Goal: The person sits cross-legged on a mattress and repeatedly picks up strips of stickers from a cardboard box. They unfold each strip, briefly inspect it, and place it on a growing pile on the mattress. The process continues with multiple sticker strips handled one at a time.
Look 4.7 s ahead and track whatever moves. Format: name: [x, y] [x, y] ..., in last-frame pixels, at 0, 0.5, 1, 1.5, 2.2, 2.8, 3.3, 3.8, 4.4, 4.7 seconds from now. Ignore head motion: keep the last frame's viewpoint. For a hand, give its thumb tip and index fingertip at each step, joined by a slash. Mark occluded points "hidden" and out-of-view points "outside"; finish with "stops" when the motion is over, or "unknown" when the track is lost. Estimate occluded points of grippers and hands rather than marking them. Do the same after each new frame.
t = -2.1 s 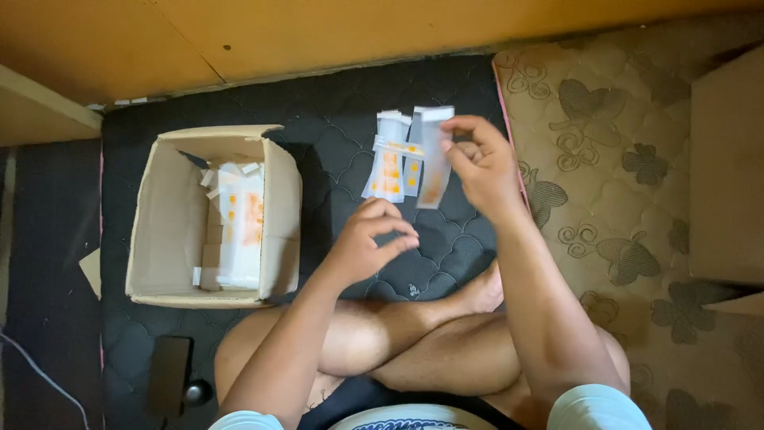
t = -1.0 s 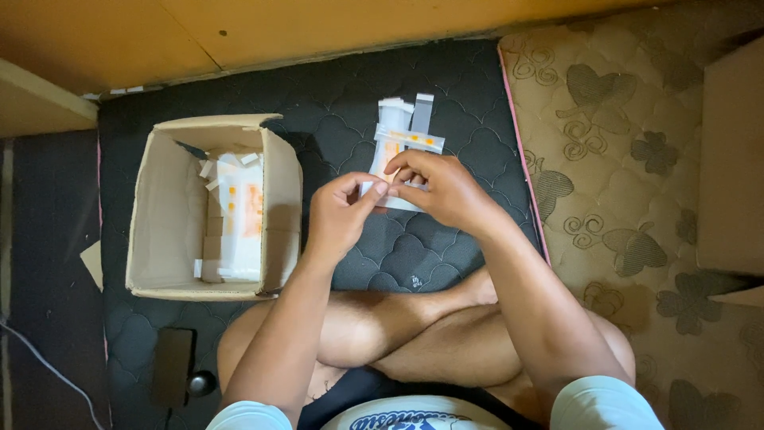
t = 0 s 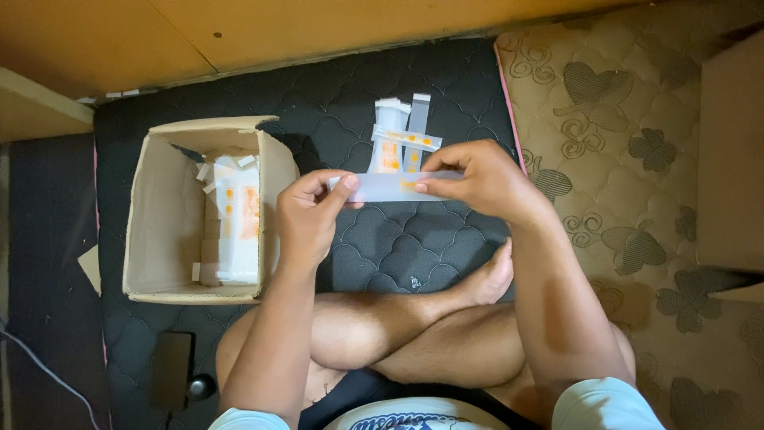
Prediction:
translucent sticker strip with orange print: [394, 186] [394, 178] [387, 167] [395, 157] [398, 162] [398, 163] [408, 159] [405, 152] [403, 151] [412, 146]
left hand: [350, 179]/[351, 175] [328, 173]/[330, 167] [314, 164]/[317, 163] [312, 152]/[319, 154] [311, 155]/[316, 160] [310, 157]/[317, 159] [327, 169]/[329, 163] [331, 173]/[331, 161] [327, 166]/[317, 146] [338, 161]/[332, 151]
right hand: [424, 191]/[422, 185] [448, 182]/[443, 169] [459, 165]/[458, 147] [486, 135]/[479, 139] [497, 140]/[493, 146] [496, 144]/[494, 148] [494, 141]/[495, 135] [507, 142]/[501, 140] [485, 152]/[489, 124] [488, 147]/[496, 111]

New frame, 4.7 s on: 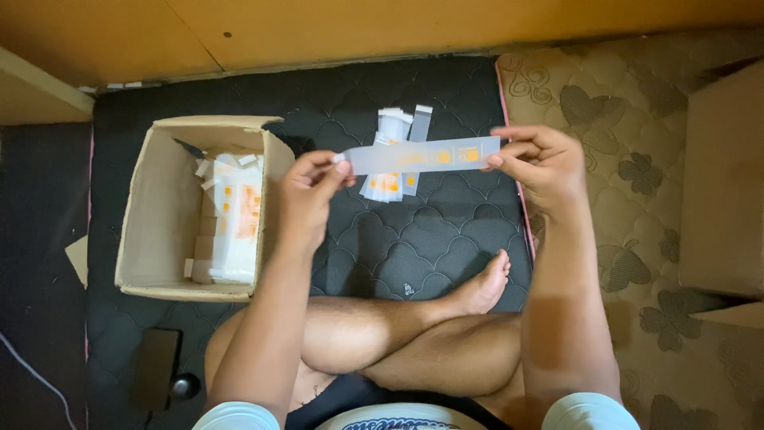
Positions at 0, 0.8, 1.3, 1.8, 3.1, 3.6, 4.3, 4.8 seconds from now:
translucent sticker strip with orange print: [418, 155] [398, 173] [418, 138] [418, 152] [406, 157] [396, 168] [388, 148] [384, 154]
left hand: [346, 165]/[340, 155] [376, 124]/[374, 109] [415, 102]/[412, 64] [415, 94]/[415, 70] [390, 121]/[379, 82] [388, 143]/[384, 130] [382, 127]/[378, 119] [377, 131]/[374, 126]
right hand: [489, 161]/[497, 128] [433, 236]/[422, 237] [422, 236]/[414, 225] [420, 188]/[417, 180] [408, 208]/[399, 195] [403, 212]/[395, 201] [420, 201]/[417, 199] [411, 165]/[411, 148]

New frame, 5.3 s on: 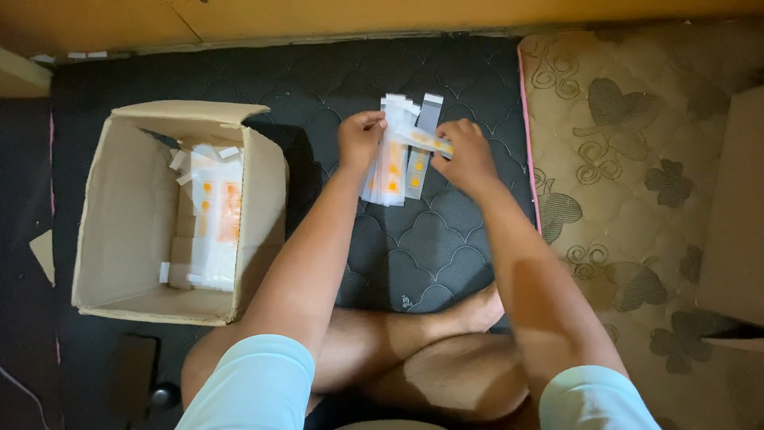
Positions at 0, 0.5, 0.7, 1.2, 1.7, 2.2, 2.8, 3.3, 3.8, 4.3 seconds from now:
translucent sticker strip with orange print: [395, 152] [403, 134] stops
translucent sticker strip with orange print: [204, 213] [204, 213] [204, 213] [204, 213] [206, 206] [165, 203] [372, 153] [416, 166] [408, 163] [417, 173]
left hand: [383, 125]/[385, 116] [388, 148]/[391, 140] [381, 225]/[385, 221] [168, 237]/[165, 235] [207, 226]/[204, 221] [163, 219]/[165, 209] [330, 155]/[330, 145] [371, 164]/[374, 158] [358, 157]/[361, 152] [386, 173]/[391, 168]
right hand: [440, 156]/[438, 137] [429, 154]/[431, 135] [432, 159]/[425, 150] [192, 194]/[183, 185] [220, 185]/[207, 189] [185, 194]/[182, 195] [424, 153]/[418, 144] [457, 163]/[455, 156] [450, 161]/[450, 154] [397, 177]/[397, 171]

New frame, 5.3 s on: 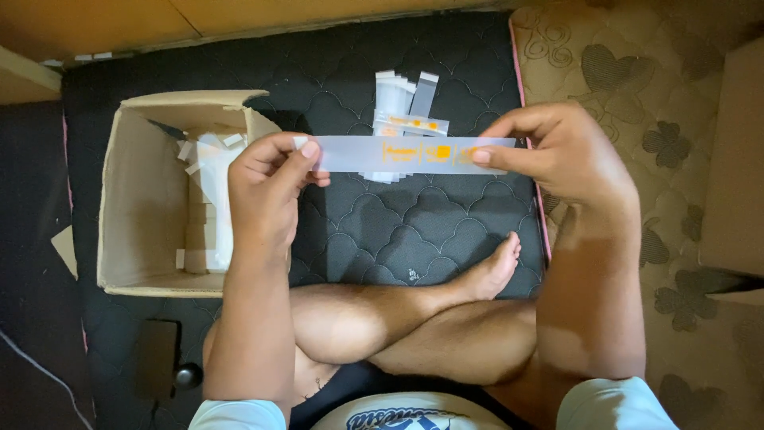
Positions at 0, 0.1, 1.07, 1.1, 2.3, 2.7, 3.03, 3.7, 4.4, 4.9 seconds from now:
translucent sticker strip with orange print: [403, 154] [404, 154] [410, 146] [411, 146] [412, 121] [406, 120] [405, 120] [408, 120] [374, 136] [345, 125]
left hand: [311, 149]/[311, 145] [310, 149]/[311, 145] [309, 145]/[310, 136] [308, 145]/[309, 136] [319, 127]/[310, 111] [317, 126]/[299, 97] [315, 127]/[299, 99] [315, 127]/[302, 109] [311, 109]/[310, 99] [342, 125]/[325, 101]
right hand: [481, 159]/[478, 149] [490, 159]/[487, 149] [510, 148]/[504, 129] [509, 147]/[505, 130] [505, 128]/[514, 109] [497, 127]/[508, 105] [496, 125]/[506, 100] [497, 126]/[511, 96] [481, 125]/[485, 107] [372, 119]/[363, 108]

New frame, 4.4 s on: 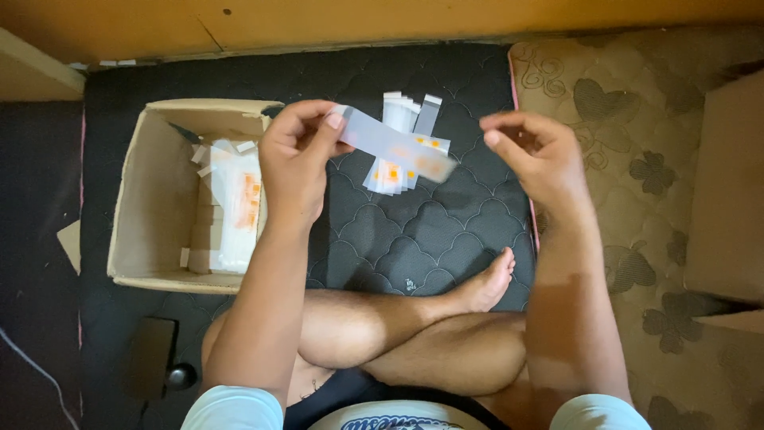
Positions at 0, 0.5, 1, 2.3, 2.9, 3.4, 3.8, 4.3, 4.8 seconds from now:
translucent sticker strip with orange print: [392, 143] [370, 130] [391, 137] [419, 127] [417, 95] [432, 167] [421, 193] [413, 193] [406, 197]
left hand: [338, 116]/[337, 107] [366, 130]/[354, 108] [351, 122]/[354, 119] [322, 107]/[319, 107] [371, 140]/[361, 112] [433, 164]/[433, 153] [423, 169]/[423, 160] [403, 167]/[407, 162] [401, 171]/[397, 166]
right hand: [486, 141]/[491, 125] [394, 125]/[387, 115] [405, 126]/[404, 122] [521, 124]/[518, 118] [480, 105]/[474, 95] [441, 143]/[438, 134] [427, 154]/[426, 148] [428, 164]/[423, 159] [430, 169]/[427, 165]

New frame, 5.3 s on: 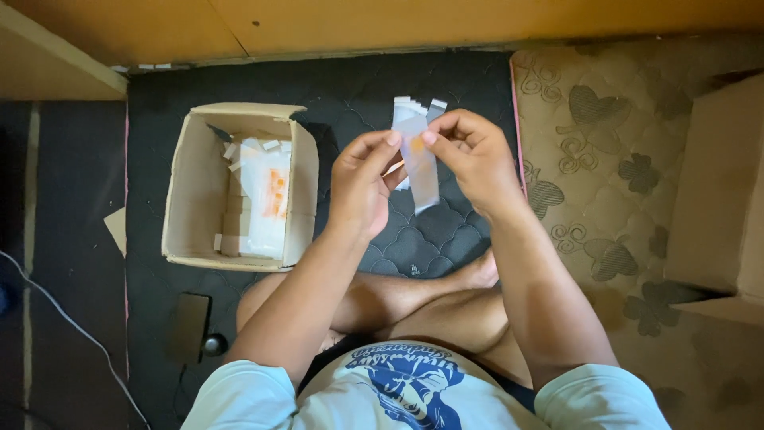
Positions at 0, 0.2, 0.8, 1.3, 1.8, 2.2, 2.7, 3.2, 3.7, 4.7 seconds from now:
translucent sticker strip with orange print: [420, 165] [424, 165] [411, 166] [415, 156] [417, 156] [414, 154] [420, 146] [423, 152] [421, 152] [434, 144]
left hand: [395, 138]/[396, 136] [396, 142]/[398, 132] [362, 144]/[361, 141] [338, 138]/[337, 137] [339, 143]/[338, 143] [337, 143]/[337, 142] [337, 149]/[338, 143] [346, 156]/[342, 141] [343, 155]/[335, 137] [412, 228]/[410, 227]
right hand: [426, 138]/[428, 133] [421, 151]/[419, 148] [427, 158]/[421, 157] [484, 155]/[479, 149] [490, 153]/[485, 147] [485, 151]/[485, 141] [490, 153]/[490, 150] [482, 169]/[488, 162] [482, 167]/[489, 159] [460, 98]/[494, 54]

